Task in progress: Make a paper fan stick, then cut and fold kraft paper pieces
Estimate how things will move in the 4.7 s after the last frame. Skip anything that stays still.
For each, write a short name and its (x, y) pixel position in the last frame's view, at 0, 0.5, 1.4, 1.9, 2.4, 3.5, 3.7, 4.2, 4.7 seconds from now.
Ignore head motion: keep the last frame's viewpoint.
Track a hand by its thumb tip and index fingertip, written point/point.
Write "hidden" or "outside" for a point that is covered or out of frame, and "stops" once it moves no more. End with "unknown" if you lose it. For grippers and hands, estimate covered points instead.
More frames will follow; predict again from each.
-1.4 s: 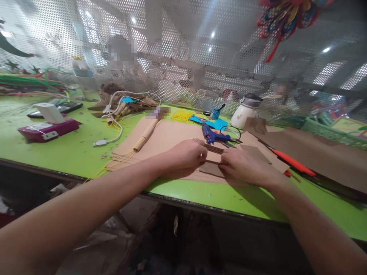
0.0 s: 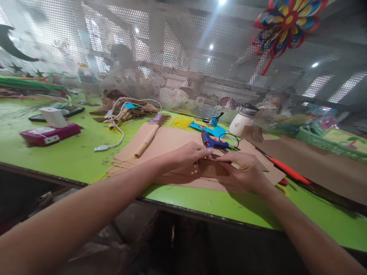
small folded kraft paper piece: (212, 167) (212, 170) (214, 169) (215, 168) (224, 162) (211, 167) stops
left hand: (214, 154)/(209, 166) (212, 164)/(206, 170) (213, 164)/(214, 169) (209, 162)/(204, 167) (215, 162)/(212, 165) (205, 165)/(203, 168) (209, 169)/(207, 171) (207, 167)/(206, 172) (205, 169)/(200, 175)
right hand: (223, 162)/(216, 162) (220, 162)/(216, 164) (219, 164)/(219, 167) (223, 160)/(226, 167) (233, 159)/(223, 149) (214, 170)/(213, 172) (213, 170)/(212, 172) (214, 170)/(213, 174) (215, 172)/(222, 178)

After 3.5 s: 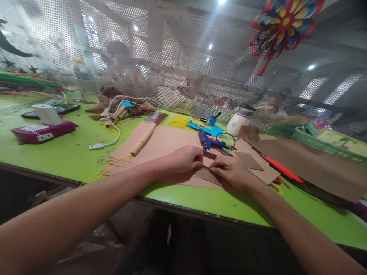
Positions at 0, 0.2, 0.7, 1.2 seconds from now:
left hand: (202, 164)/(200, 167) (205, 168)/(203, 170) (204, 166)/(202, 171) (202, 168)/(197, 174)
right hand: (211, 169)/(210, 171) (210, 169)/(209, 171) (211, 169)/(209, 173) (212, 171)/(218, 177)

